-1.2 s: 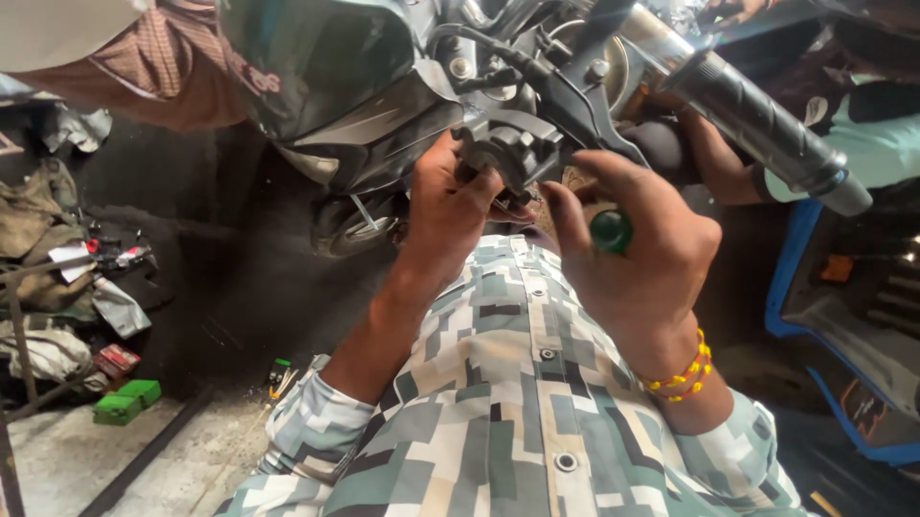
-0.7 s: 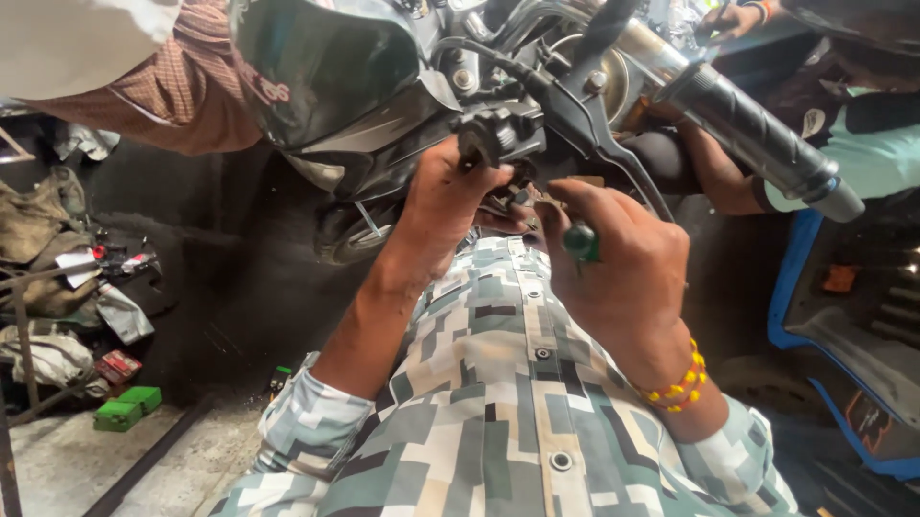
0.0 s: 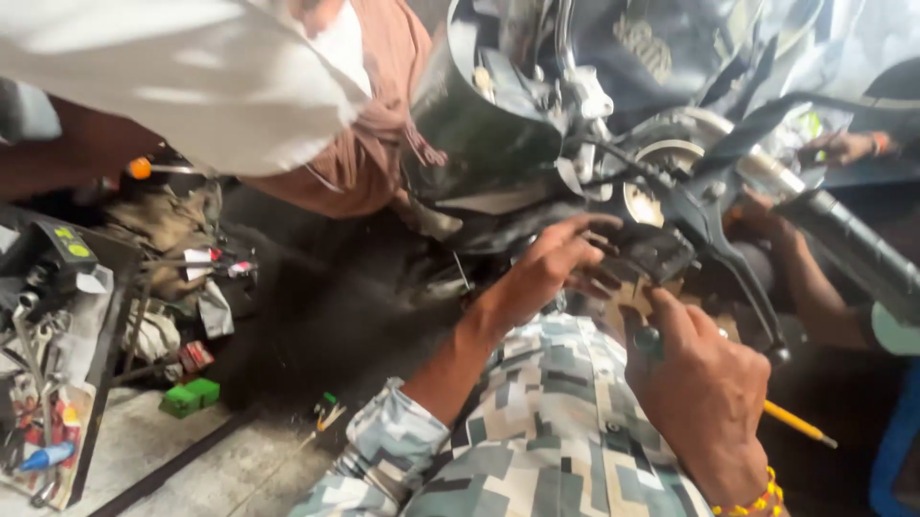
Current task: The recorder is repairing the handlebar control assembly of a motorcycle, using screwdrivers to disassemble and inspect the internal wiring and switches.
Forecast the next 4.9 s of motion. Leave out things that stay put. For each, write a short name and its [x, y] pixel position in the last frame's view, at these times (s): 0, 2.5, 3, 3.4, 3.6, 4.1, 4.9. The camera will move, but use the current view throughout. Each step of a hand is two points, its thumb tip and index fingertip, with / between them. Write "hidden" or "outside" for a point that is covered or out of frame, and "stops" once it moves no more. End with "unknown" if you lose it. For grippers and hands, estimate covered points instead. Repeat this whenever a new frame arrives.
black handlebar switch housing: [654, 254] [655, 253] [655, 253] [655, 253] [655, 253] [655, 253] [609, 216]
green-handled screwdriver: [645, 340] [695, 388] [698, 389] [714, 403] [715, 445] [708, 457] [702, 412]
right hand: [635, 324]/[655, 296] [665, 358]/[685, 349] [667, 359]/[689, 351] [680, 364]/[703, 359] [675, 381]/[700, 357] [643, 395]/[654, 363] [656, 371]/[671, 360]

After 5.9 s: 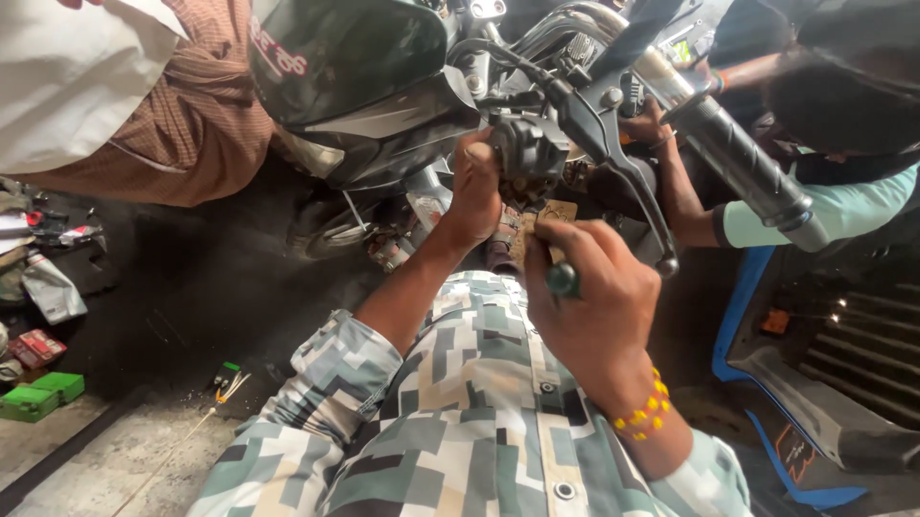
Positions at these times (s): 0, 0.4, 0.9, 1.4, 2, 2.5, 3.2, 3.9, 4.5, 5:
black handlebar switch housing: [528, 152] [556, 165] [571, 166] [569, 169] [570, 170] [568, 171] [570, 165] stops
green-handled screwdriver: [562, 280] [568, 237] [595, 221] [580, 231] [601, 216] [581, 228] [574, 228] [567, 228] [571, 226] [577, 224]
left hand: [478, 153]/[518, 141] [498, 156]/[539, 143] [515, 173]/[564, 142] [519, 176]/[561, 149] [522, 179]/[559, 154] [519, 179]/[558, 152] [523, 178]/[563, 155] [528, 170]/[562, 148] [527, 161]/[566, 148] [524, 159]/[564, 145]
right hand: [532, 240]/[541, 229] [536, 212]/[553, 215] [545, 205]/[554, 209] [538, 209]/[543, 199] [540, 204]/[546, 194] [538, 210]/[543, 197] [541, 197]/[543, 191] [547, 196]/[548, 192] stops

